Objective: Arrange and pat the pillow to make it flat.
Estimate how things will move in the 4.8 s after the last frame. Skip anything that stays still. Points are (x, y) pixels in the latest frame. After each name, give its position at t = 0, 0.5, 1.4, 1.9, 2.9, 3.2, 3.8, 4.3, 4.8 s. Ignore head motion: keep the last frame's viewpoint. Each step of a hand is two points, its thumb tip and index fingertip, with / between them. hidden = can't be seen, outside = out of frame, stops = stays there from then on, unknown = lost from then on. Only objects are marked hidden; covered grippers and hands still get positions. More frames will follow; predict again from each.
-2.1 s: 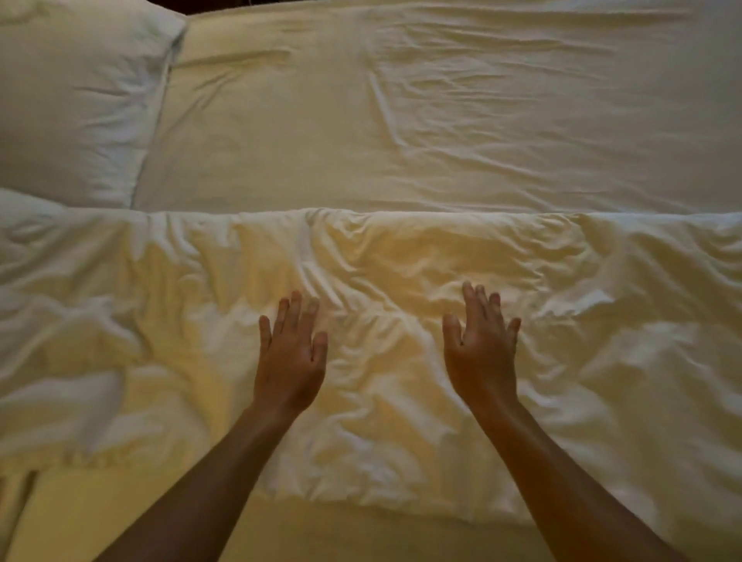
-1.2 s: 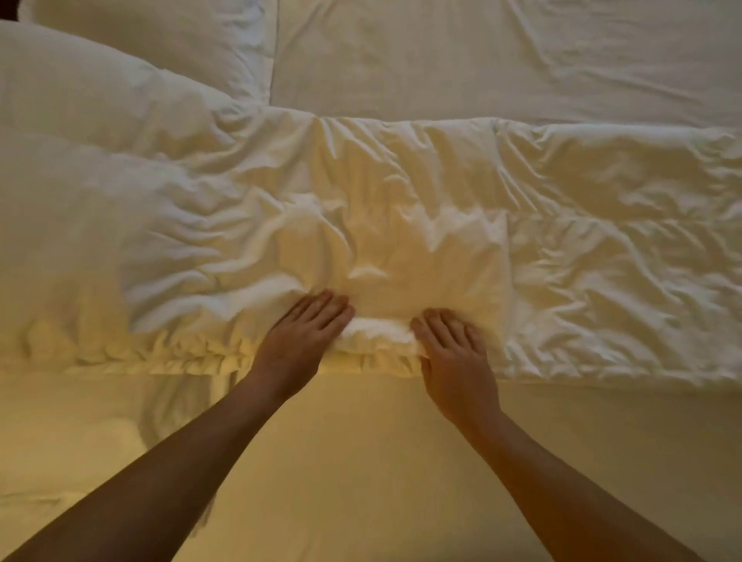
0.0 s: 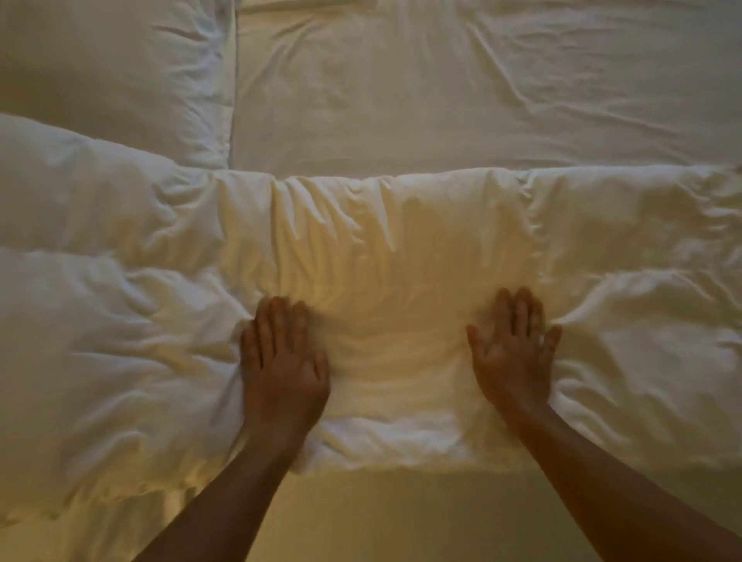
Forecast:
white duvet: (487, 319) (487, 319) (418, 274) (449, 316) (449, 316) (449, 316) (256, 266) (264, 279) (292, 289)
left hand: (315, 351)/(296, 311) (318, 264)/(300, 229) (326, 171)/(293, 181) (347, 242)/(345, 209) outside outside outside outside outside
right hand: (474, 328)/(505, 295) (443, 265)/(465, 232) (441, 157)/(450, 170) (387, 239)/(393, 207) (237, 385)/(257, 331) outside outside outside outside

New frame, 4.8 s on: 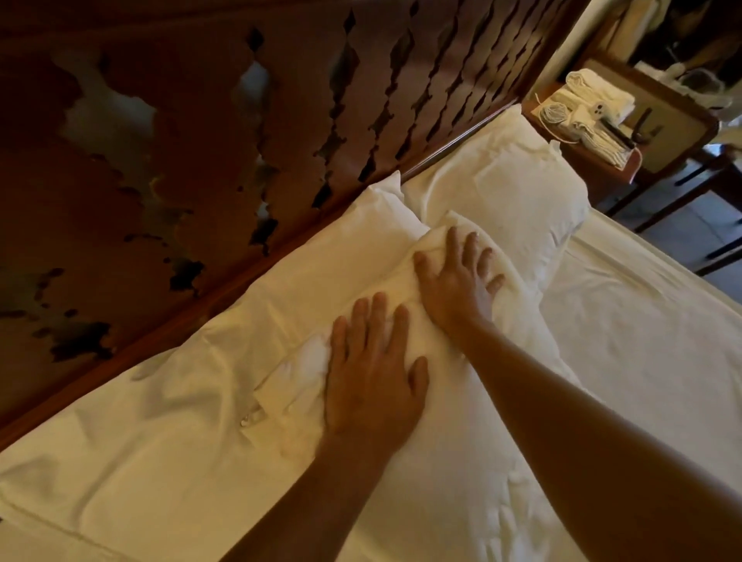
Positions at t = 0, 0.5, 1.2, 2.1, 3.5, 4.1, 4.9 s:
white duvet: (475, 440) (482, 454) (482, 441) outside outside outside outside
left hand: (419, 353)/(397, 304) (386, 370)/(332, 315) (362, 361)/(329, 331) unknown
right hand: (420, 255)/(455, 227) (426, 288)/(425, 239) (361, 308)/(358, 298) outside outside outside outside

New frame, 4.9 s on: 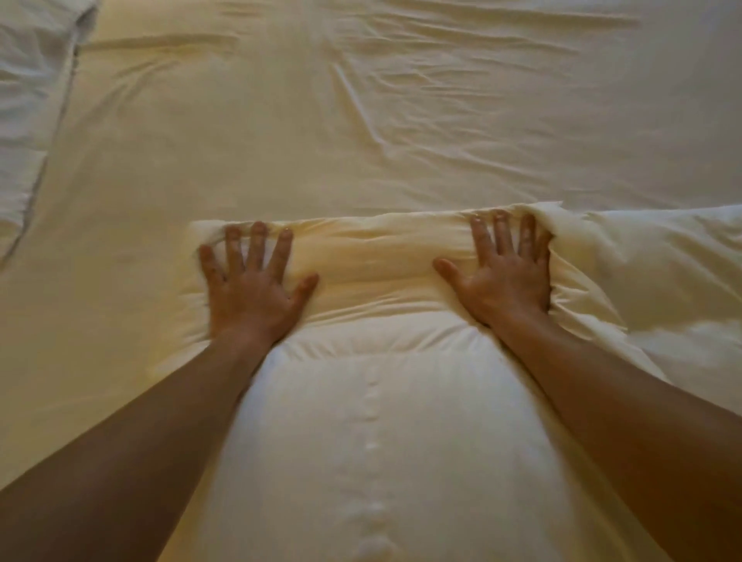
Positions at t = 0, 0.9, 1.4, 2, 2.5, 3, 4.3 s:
left hand: (312, 273)/(283, 234) (328, 407)/(314, 350) (273, 409)/(241, 361) (325, 538)/(314, 470) outside/(241, 504) unknown
right hand: (440, 259)/(480, 215) (409, 392)/(422, 334) (498, 380)/(535, 328) (411, 512)/(426, 436) (559, 553)/(586, 482) unknown

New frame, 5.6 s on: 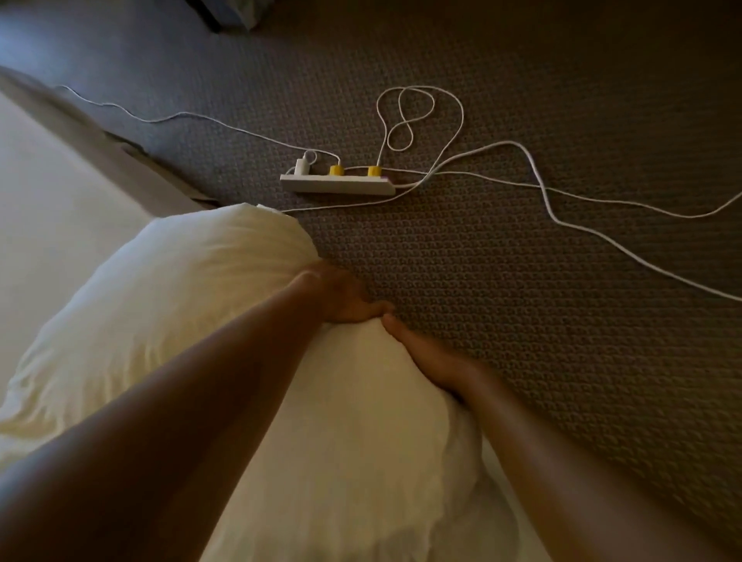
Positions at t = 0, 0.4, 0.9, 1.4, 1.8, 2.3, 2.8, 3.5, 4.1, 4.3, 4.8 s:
white duvet: (290, 406) (285, 412) outside outside outside outside outside stops
left hand: (392, 306)/(360, 297) (389, 286)/(347, 289) outside outside outside outside outside outside outside outside outside
right hand: (380, 305)/(377, 310) (386, 314)/(388, 316) outside outside outside outside outside outside outside outside outside

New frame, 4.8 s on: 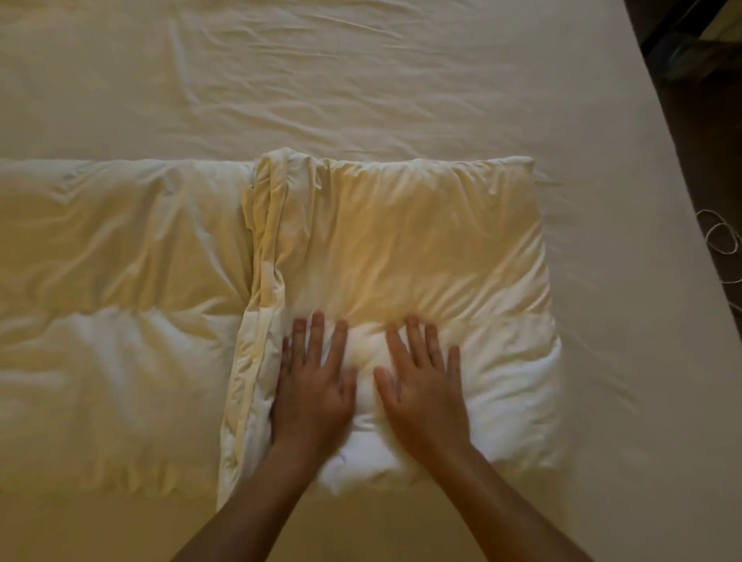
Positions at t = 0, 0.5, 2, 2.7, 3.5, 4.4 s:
white duvet: (261, 324) (261, 324) (261, 324) (340, 331) (119, 264) (151, 292)
left hand: (349, 366)/(340, 322) (306, 395)/(283, 344) (564, 277)/(558, 266) (565, 209)/(533, 218) outside outside
right hand: (381, 370)/(394, 322) (444, 389)/(465, 341) (560, 339)/(562, 330) (565, 315)/(561, 302) outside outside

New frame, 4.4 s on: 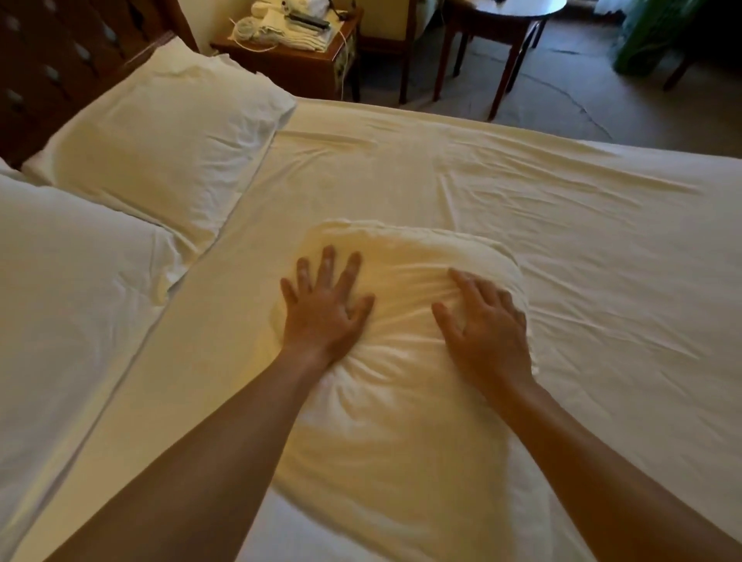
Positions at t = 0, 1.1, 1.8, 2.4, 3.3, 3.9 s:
white pillow: (64, 313) (64, 313) (64, 313) (64, 313) (64, 313) outside
left hand: (369, 296)/(355, 254) (358, 319)/(336, 290) (357, 433)/(342, 389) (334, 531)/(316, 474) outside outside
right hand: (439, 301)/(453, 269) (418, 322)/(450, 293) (406, 435)/(437, 383) (412, 551)/(430, 483) (50, 446)/(111, 396) outside/(5, 309)

